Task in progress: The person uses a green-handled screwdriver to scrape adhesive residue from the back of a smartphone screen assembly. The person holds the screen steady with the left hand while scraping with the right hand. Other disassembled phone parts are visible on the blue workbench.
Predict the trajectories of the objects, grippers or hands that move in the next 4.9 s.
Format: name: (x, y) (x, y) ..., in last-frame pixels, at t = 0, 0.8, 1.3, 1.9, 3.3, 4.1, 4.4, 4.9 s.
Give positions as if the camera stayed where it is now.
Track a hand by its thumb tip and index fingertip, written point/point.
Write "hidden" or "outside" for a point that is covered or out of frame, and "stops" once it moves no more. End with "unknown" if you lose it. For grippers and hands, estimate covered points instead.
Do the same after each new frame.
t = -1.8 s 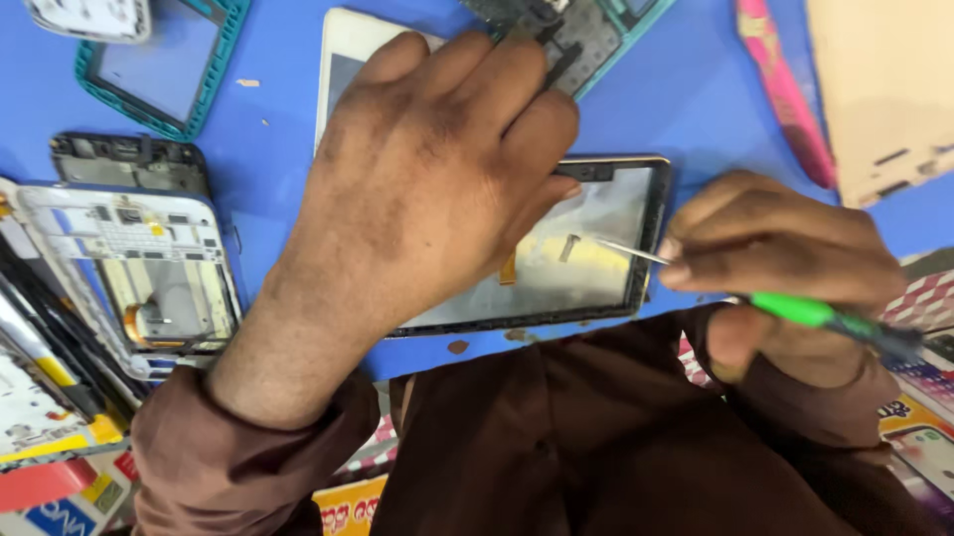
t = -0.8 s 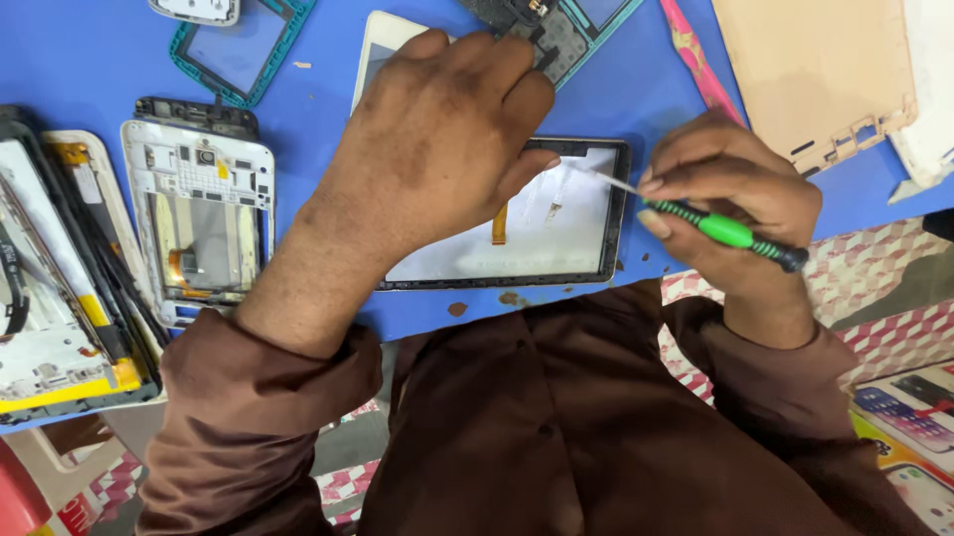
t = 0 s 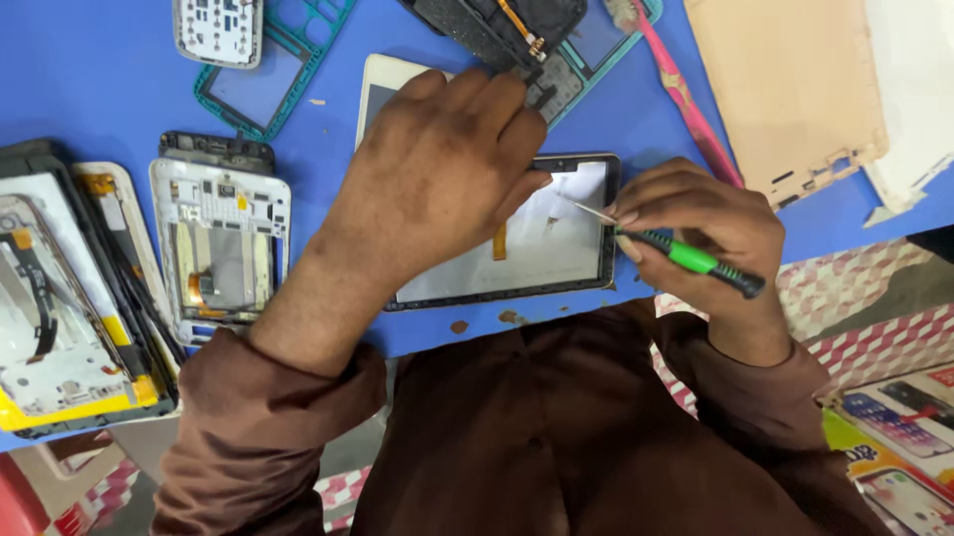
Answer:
green-handled screwdriver: (671, 249) (659, 233) (655, 233) (650, 232) (648, 236) (654, 238) (651, 241) (644, 240)
black-framed screen assembly with silver back: (504, 235) (502, 217) (502, 208) (499, 210) stops
left hand: (540, 188)/(518, 143) (535, 175)/(494, 142) (519, 155)/(494, 132) (526, 163)/(501, 123) (522, 163)/(494, 123) (526, 169)/(496, 123) (521, 166)/(490, 127) (524, 161)/(494, 121)
right hand: (618, 241)/(631, 219) (591, 231)/(608, 212) (587, 232)/(598, 213) (577, 229)/(592, 209) (576, 236)/(584, 216) (588, 240)/(594, 222) (587, 242)/(594, 223) (579, 244)/(584, 226)

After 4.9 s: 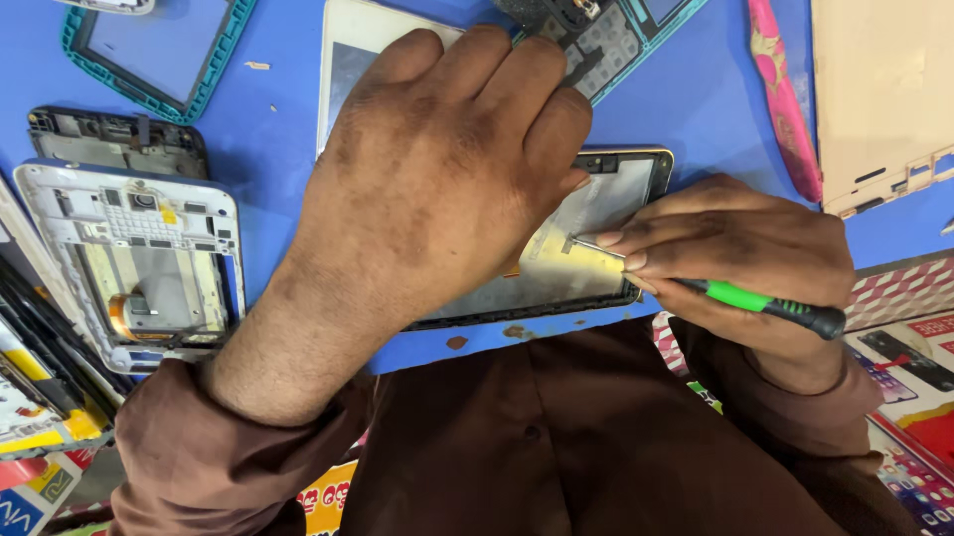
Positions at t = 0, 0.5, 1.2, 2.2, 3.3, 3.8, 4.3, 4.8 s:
green-handled screwdriver: (718, 290) (738, 278) (723, 289) (728, 288) (717, 289) (728, 288) (722, 296) (735, 287)
right hand: (628, 278)/(641, 261) (647, 258)/(664, 244) (635, 276)/(643, 256) (635, 262)/(634, 238) (628, 269)/(642, 253) (627, 267)/(615, 232) (629, 275)/(645, 255) (642, 272)/(653, 254)

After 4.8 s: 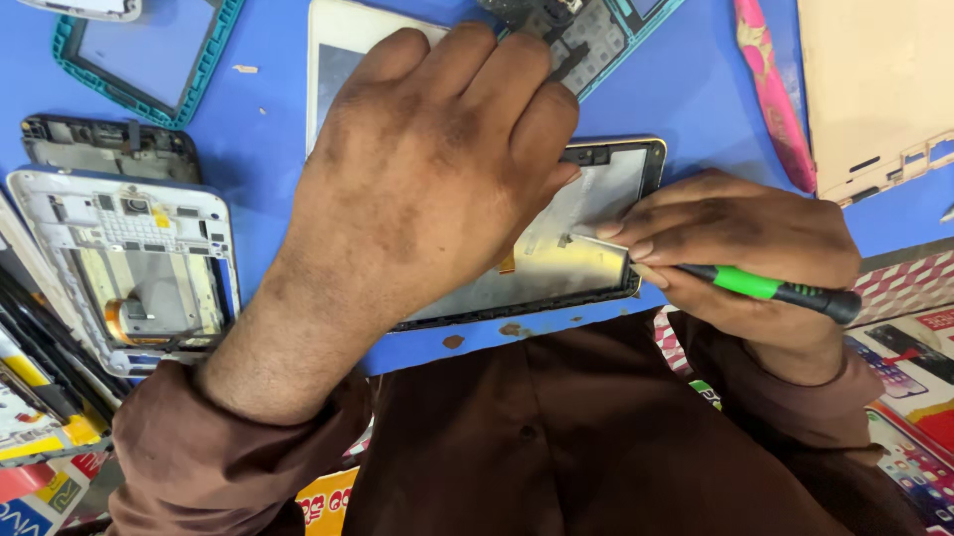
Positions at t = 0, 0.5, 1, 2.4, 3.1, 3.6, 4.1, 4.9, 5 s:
green-handled screwdriver: (726, 277) (714, 289) (722, 278) (713, 282) (701, 287) (714, 282) (708, 284) stops
right hand: (634, 265)/(644, 247) (623, 272)/(635, 253) (632, 261)/(644, 247) (621, 259)/(631, 243) (609, 268)/(616, 250) (621, 264)/(629, 241) (616, 265)/(622, 250) (614, 273)/(622, 255) (615, 273)/(625, 252)

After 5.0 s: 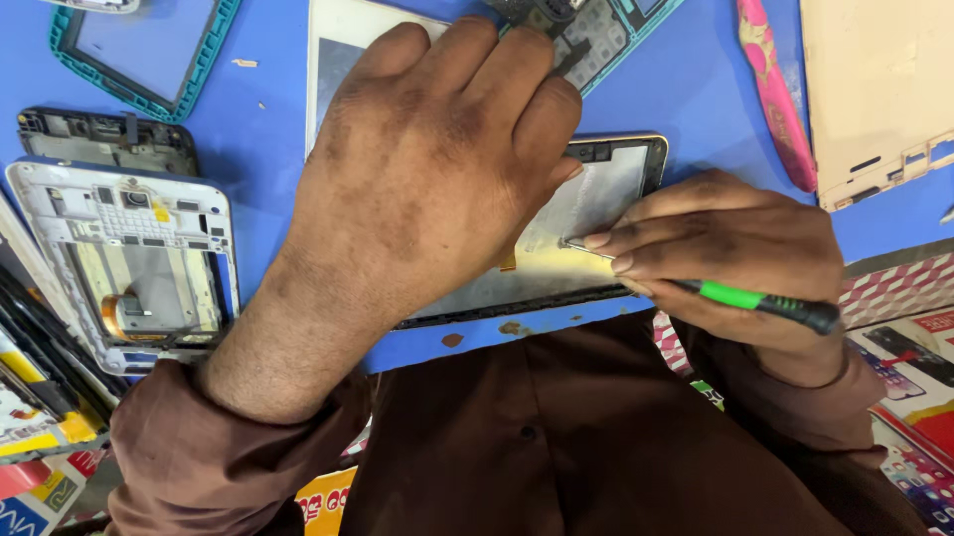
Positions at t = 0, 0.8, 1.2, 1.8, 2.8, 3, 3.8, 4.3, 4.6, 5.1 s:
green-handled screwdriver: (713, 290) (707, 292) (706, 299) (733, 294) (697, 298) (698, 300) (706, 298) (705, 301) (705, 304) (717, 289)
left hand: (562, 172)/(523, 120) (566, 166)/(528, 109) (563, 173)/(525, 116) (570, 175)/(527, 123) (549, 133)/(527, 114) (558, 147)/(527, 118) (557, 153)/(524, 121) (562, 150)/(526, 113) (565, 166)/(529, 116) (544, 142)/(506, 126)

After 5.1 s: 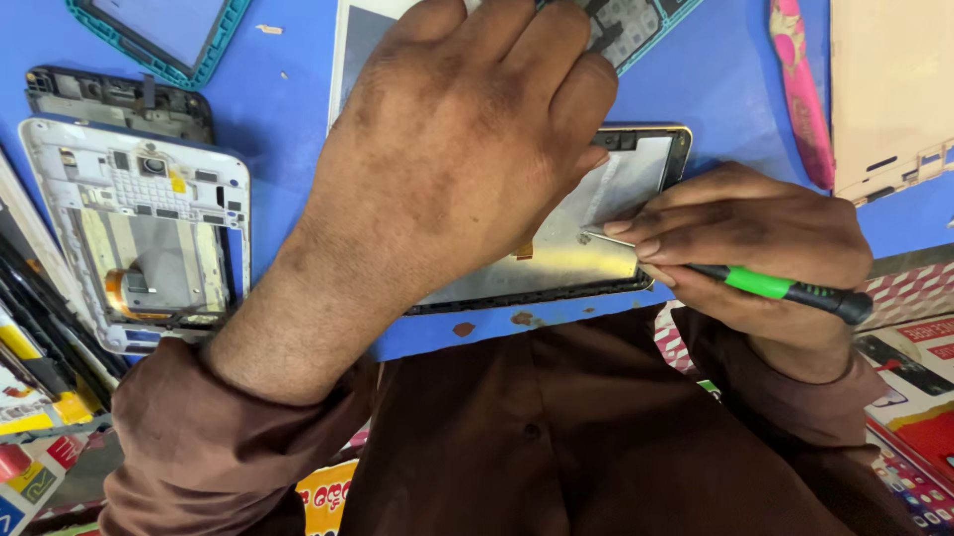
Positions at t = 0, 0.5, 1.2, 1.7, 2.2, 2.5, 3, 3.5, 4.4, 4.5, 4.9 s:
green-handled screwdriver: (738, 277) (730, 288) (742, 288) (730, 291) (738, 290) (750, 281) (832, 274) (864, 337) (858, 286) (863, 288) (885, 295)
black-framed screen assembly with silver back: (543, 223) (542, 223) (544, 223) (544, 220) (541, 224) (540, 222) (545, 223) (557, 223) (555, 204) stops
left hand: (568, 125)/(532, 105) (576, 144)/(536, 105) (573, 149)/(534, 112) (572, 150)/(534, 110) (572, 146)/(529, 109) (573, 155)/(537, 111) (581, 164)/(544, 111) (591, 170)/(587, 103) (581, 141)/(566, 104) (586, 142)/(566, 109) (596, 139)/(565, 108)
right hand: (641, 253)/(638, 231) (641, 277)/(646, 253) (651, 276)/(658, 255) (640, 280)/(647, 254) (645, 273)/(655, 256) (653, 268)/(658, 250) (865, 296)/(733, 224) (798, 323)/(776, 276) (868, 250)/(853, 240) (874, 252)/(848, 244) (904, 271)/(879, 251)

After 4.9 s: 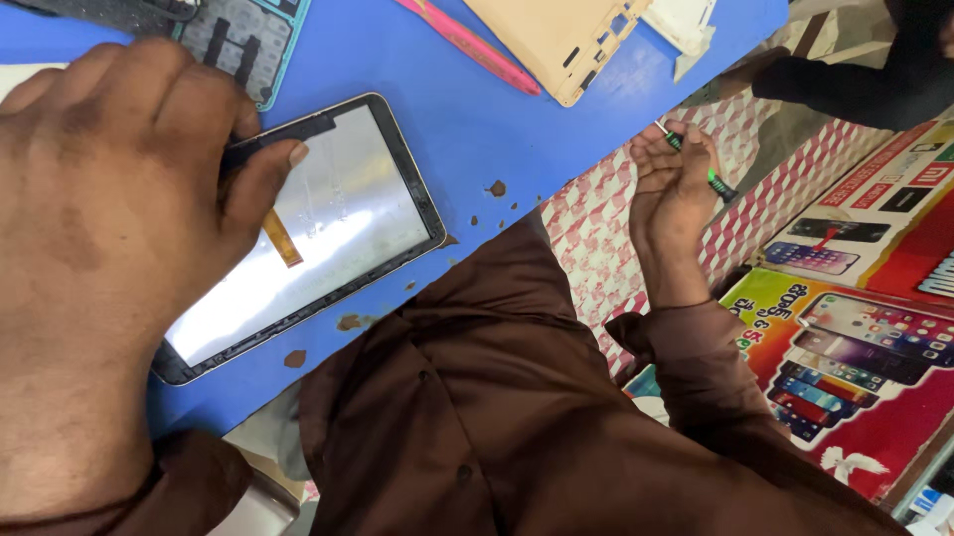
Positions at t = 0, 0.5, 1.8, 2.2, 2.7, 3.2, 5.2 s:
green-handled screwdriver: (701, 164) (693, 170) (458, 181) (428, 170) (479, 221) (471, 185) (360, 305)
black-framed screen assembly with silver back: (283, 235) (290, 232) (236, 219) (223, 193) (241, 167) (261, 199) hidden
left hand: (285, 160)/(216, 151) (291, 162)/(222, 139) (208, 150)/(174, 141) (201, 145)/(167, 160) (196, 148)/(182, 143) (204, 166)/(195, 156) unknown
right hand: (701, 136)/(676, 129) (686, 138)/(664, 134) (397, 209)/(393, 166) (385, 182)/(366, 152) (448, 238)/(429, 205) (407, 210)/(389, 185) (297, 282)/(267, 275)

